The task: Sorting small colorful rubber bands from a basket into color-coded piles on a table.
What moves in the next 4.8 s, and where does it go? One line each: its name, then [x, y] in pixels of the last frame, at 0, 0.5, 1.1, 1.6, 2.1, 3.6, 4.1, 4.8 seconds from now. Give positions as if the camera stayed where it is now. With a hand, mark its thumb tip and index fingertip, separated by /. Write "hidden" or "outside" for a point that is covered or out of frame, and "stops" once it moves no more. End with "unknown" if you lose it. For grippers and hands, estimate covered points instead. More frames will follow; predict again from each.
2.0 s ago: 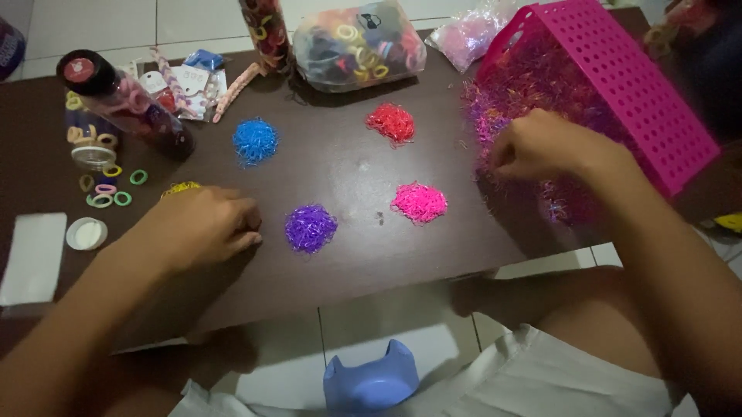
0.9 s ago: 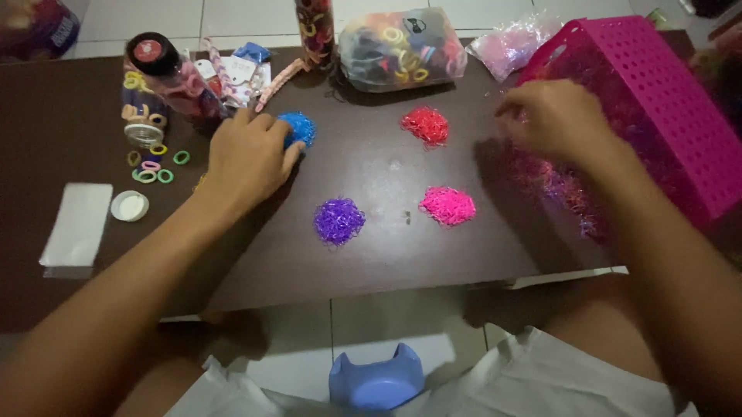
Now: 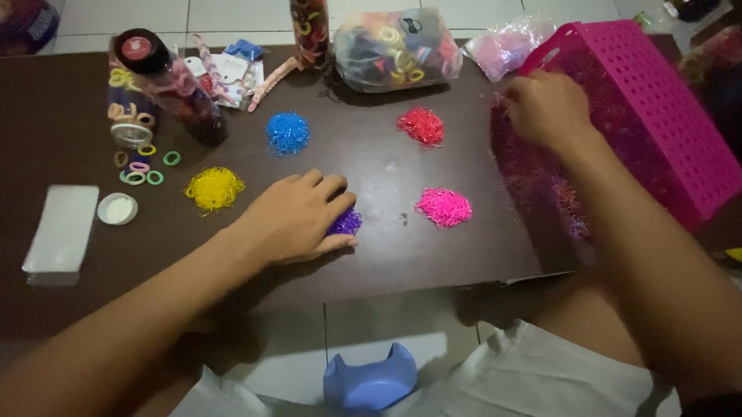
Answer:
small pink rubber band: hidden hidden hidden hidden hidden hidden [458, 164] [446, 186]
left hand: [357, 245]/[348, 202] [357, 252]/[352, 204] [358, 256]/[353, 200] [360, 260]/[363, 194] [360, 261]/[367, 194] [362, 243]/[370, 203] stops
right hand: [509, 98]/[505, 92] [492, 93]/[492, 96] [474, 105]/[481, 100] [467, 112]/[466, 96] [464, 101]/[458, 86] [501, 138]/[502, 125] [466, 172]/[468, 166] [453, 187]/[448, 183]

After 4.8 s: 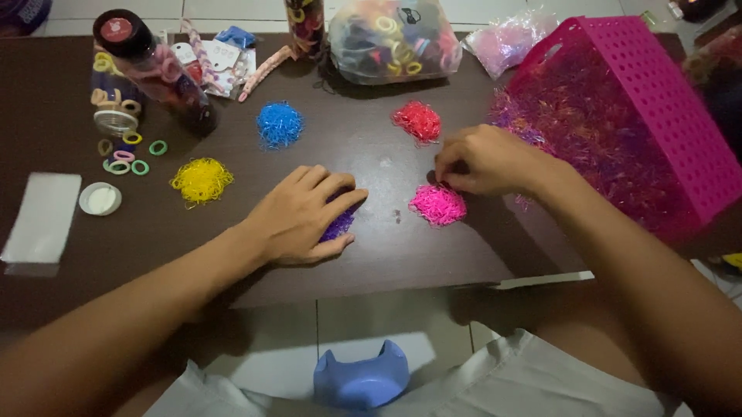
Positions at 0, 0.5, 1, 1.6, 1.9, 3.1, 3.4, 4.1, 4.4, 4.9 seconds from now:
left hand: [355, 237]/[363, 196] [354, 237]/[362, 196] [353, 238]/[362, 196] [355, 237]/[364, 195] [355, 236]/[364, 195] [356, 236]/[364, 195] [356, 236]/[365, 195] [327, 236]/[333, 182] [344, 252]/[358, 225] [346, 249]/[356, 219]
right hand: [447, 183]/[442, 179] [440, 182]/[432, 180] [437, 171]/[434, 166] [435, 176]/[439, 167] [469, 148]/[469, 138] [488, 131]/[481, 118] [473, 139]/[456, 117] [518, 131]/[511, 118] [529, 123]/[520, 116] [502, 122]/[492, 113]

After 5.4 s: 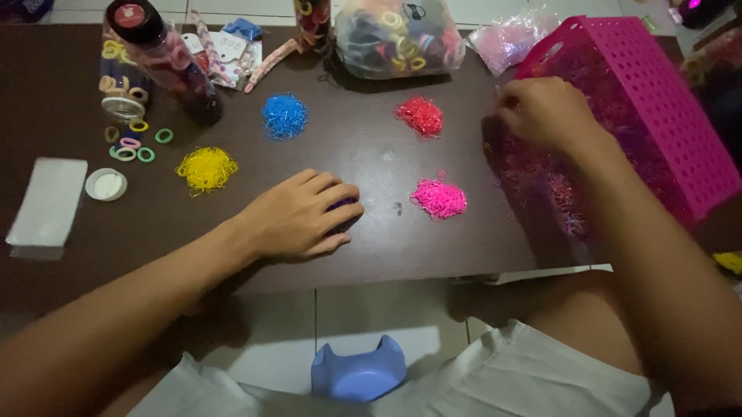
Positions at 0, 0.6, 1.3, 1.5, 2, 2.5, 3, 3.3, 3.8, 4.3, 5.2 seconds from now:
small purple rubber band: hidden [418, 135] [363, 194] [352, 204] hidden hidden hidden hidden hidden hidden hidden
small yellow rubber band: hidden hidden hidden hidden hidden hidden [450, 104] [451, 103] [451, 101] [401, 126] [246, 135]
left hand: [349, 241]/[360, 211] [379, 209]/[378, 174] [360, 188]/[360, 201] [352, 197]/[348, 200] [333, 211]/[337, 201] [338, 210]/[340, 199] [353, 217]/[341, 212] [342, 221]/[333, 211] [357, 230]/[345, 222] [366, 197]/[370, 158] [309, 156]/[301, 160]
right hand: [502, 107]/[499, 107] [424, 140]/[419, 134] [368, 192]/[366, 187] [390, 168]/[388, 163] [497, 138]/[499, 131] [486, 154]/[502, 145] [504, 108]/[501, 106] [493, 126]/[494, 122] [451, 96]/[459, 98] [402, 133]/[404, 127] [371, 182]/[368, 175]

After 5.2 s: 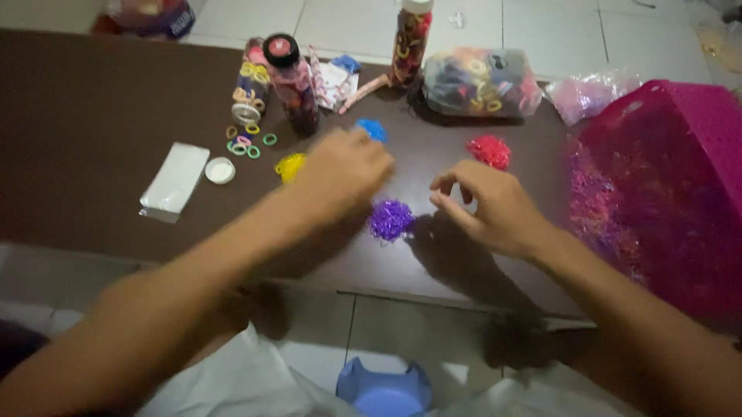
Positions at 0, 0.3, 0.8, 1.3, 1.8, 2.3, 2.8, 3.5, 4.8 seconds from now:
small yellow rubber band: [338, 146] [296, 143] [286, 154] hidden hidden hidden hidden hidden hidden
left hand: [388, 170]/[381, 172] [292, 138]/[282, 134] [284, 155]/[285, 149] [317, 189]/[320, 161] [315, 193]/[318, 162] [319, 193]/[320, 159] [336, 201]/[339, 166] [357, 226]/[368, 201] [358, 230]/[368, 202]
right hand: [440, 199]/[438, 192] [455, 195]/[454, 182] [488, 167]/[491, 156] [526, 141]/[523, 132] [590, 157]/[584, 148] [593, 157]/[591, 149] [631, 182]/[592, 159] [593, 200]/[582, 186] [564, 219]/[571, 207]

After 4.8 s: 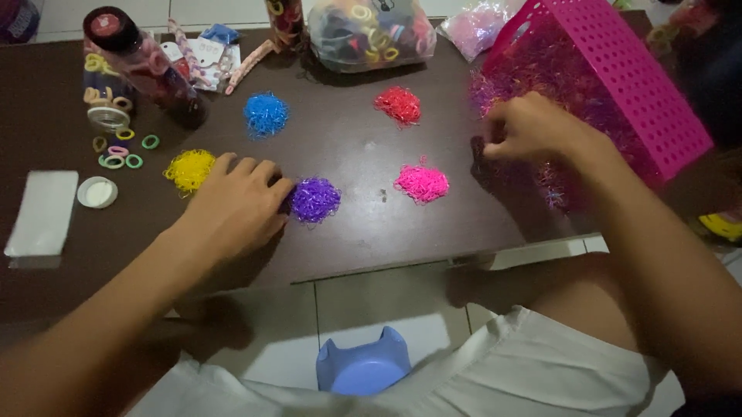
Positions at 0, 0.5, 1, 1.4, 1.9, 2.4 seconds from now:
small thin rubber band: hidden hidden hidden [475, 156] [473, 147] [470, 128]
left hand: [283, 219]/[287, 187] [284, 217]/[287, 187] [290, 218]/[289, 185] [285, 218]/[287, 186] [285, 219]/[288, 186] [302, 192]/[292, 162]
right hand: [485, 156]/[490, 143] [482, 144]/[480, 129] [478, 129]/[473, 116] [487, 164]/[477, 155] [477, 159]/[479, 149] [479, 125]/[478, 128]

